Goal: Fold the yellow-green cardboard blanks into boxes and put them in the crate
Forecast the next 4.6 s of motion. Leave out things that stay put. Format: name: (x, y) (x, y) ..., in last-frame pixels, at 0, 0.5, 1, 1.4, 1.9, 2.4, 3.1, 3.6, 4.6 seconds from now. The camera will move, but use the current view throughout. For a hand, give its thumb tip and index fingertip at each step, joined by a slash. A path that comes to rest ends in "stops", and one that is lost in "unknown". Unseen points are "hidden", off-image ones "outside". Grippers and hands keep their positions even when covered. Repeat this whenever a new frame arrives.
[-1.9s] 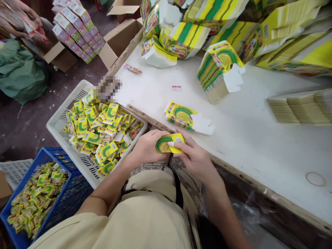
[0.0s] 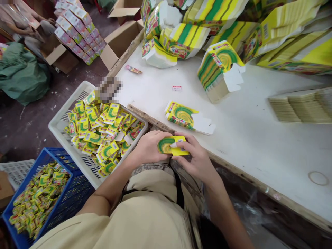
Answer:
yellow-green cardboard box: (172, 145) (133, 117) hidden hidden hidden hidden hidden hidden hidden
yellow-green cardboard box: (183, 116) (183, 116) (184, 116) (160, 131) (173, 129) (188, 126) (183, 145) (180, 147) (178, 142)
left hand: (170, 153)/(174, 138) (139, 129)/(130, 114) (160, 135)/(156, 119) (149, 119)/(169, 122) (174, 131)/(173, 123) (159, 124)/(165, 112) (184, 155)/(184, 136) (182, 155)/(185, 138) (175, 149)/(178, 136)
right hand: (174, 154)/(174, 147) (180, 134)/(189, 119) (188, 129)/(193, 119) (162, 154)/(170, 137) (174, 146)/(178, 136) (197, 139)/(193, 132) (189, 143)/(197, 124) (184, 148)/(184, 124) (179, 151)/(175, 141)

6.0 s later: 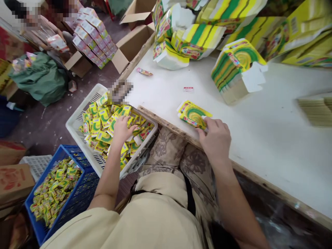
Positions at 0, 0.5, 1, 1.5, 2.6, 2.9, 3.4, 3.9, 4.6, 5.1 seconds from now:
yellow-green cardboard box: (195, 115) (194, 116) (195, 116) (197, 116) (129, 150) (141, 144) (155, 136) (151, 156) (154, 163) (148, 152)
left hand: (136, 125)/(130, 117) (124, 124)/(120, 119) (128, 137)/(128, 133) (130, 127)/(128, 119) (121, 133)/(139, 134) unknown
right hand: (198, 126)/(200, 119) (198, 128)/(201, 121) (199, 128)/(206, 118) (200, 128)/(207, 117) (136, 180)/(145, 149) unknown

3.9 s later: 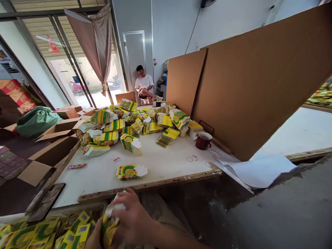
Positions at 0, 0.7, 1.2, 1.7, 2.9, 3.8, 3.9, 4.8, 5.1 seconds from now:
yellow-green cardboard box: (110, 225) (115, 229) (108, 230) (105, 229) (71, 231) hidden hidden hidden hidden
yellow-green cardboard box: (130, 172) (130, 172) (130, 172) (130, 172) (128, 172) (94, 208) (93, 212) (101, 206) (108, 209)
left hand: (115, 230)/(107, 214) (118, 229)/(110, 212) (113, 234)/(103, 216) (109, 237)/(102, 222) (94, 231)/(87, 220) (82, 209)/(97, 195) (81, 216)/(95, 201) (94, 210)/(98, 206) (114, 224)/(107, 200)
right hand: (113, 231)/(107, 217) (110, 215)/(106, 215) (113, 231)/(102, 225) (111, 236)/(109, 231) (135, 178)/(133, 169) (106, 221)/(111, 204) (102, 225)/(113, 208) (117, 203)/(114, 205) (118, 206)/(113, 211)

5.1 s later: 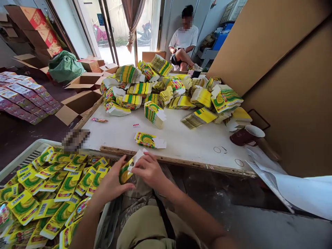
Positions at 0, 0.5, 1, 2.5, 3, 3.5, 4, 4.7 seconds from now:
yellow-green cardboard box: (129, 169) (135, 179) (130, 177) (69, 175) (61, 187) stops
yellow-green cardboard box: (147, 140) (147, 140) (147, 140) (145, 140) (130, 148) (116, 167) (124, 165) (135, 178)
left hand: (130, 180)/(125, 158) (138, 182)/(134, 165) (132, 182)/(128, 166) (83, 175)/(64, 170) (125, 173)/(121, 160) (107, 165)/(119, 159) (110, 170)/(112, 160) (138, 181)/(133, 163)
right hand: (136, 168)/(131, 170) (133, 170)/(129, 162) (133, 182)/(123, 172) (151, 147)/(151, 139) (141, 159)/(141, 147) (121, 183)/(123, 166) (136, 167)/(133, 166) (133, 169)/(130, 160)

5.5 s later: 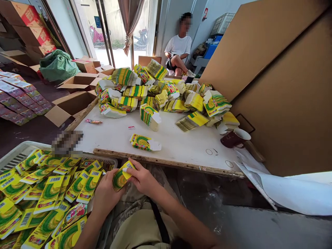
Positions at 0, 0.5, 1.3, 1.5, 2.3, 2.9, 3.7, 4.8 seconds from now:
yellow-green cardboard box: (142, 142) (142, 142) (142, 142) (142, 142) (140, 143) (140, 144) (118, 169) (129, 182)
left hand: (123, 181)/(118, 171) (124, 185)/(121, 172) (115, 174)/(109, 166) (115, 176)/(111, 168) unknown
right hand: (129, 178)/(124, 171) (128, 186)/(124, 178) (129, 179)/(128, 171) (129, 186)/(127, 178) (148, 150)/(148, 143) (148, 152)/(152, 144) (125, 176)/(126, 172) (126, 179)/(124, 165)

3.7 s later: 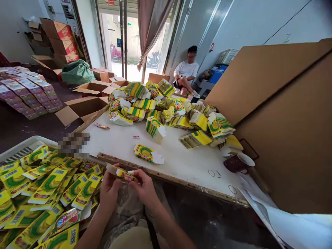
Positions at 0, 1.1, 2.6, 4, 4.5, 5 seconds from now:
yellow-green cardboard box: (123, 174) (132, 190) (59, 183) (60, 188) stops
yellow-green cardboard box: (145, 154) (145, 154) (147, 153) (113, 178) (121, 169) (126, 174)
left hand: (120, 177)/(119, 172) (130, 197)/(132, 181) (89, 186)/(74, 175) (104, 172)/(112, 170) (107, 170)/(117, 166) (114, 174)/(118, 170)
right hand: (127, 184)/(128, 180) (129, 186)/(128, 172) (154, 157)/(154, 151) (115, 196)/(122, 183) (125, 182)/(125, 179) (133, 179)/(132, 182)

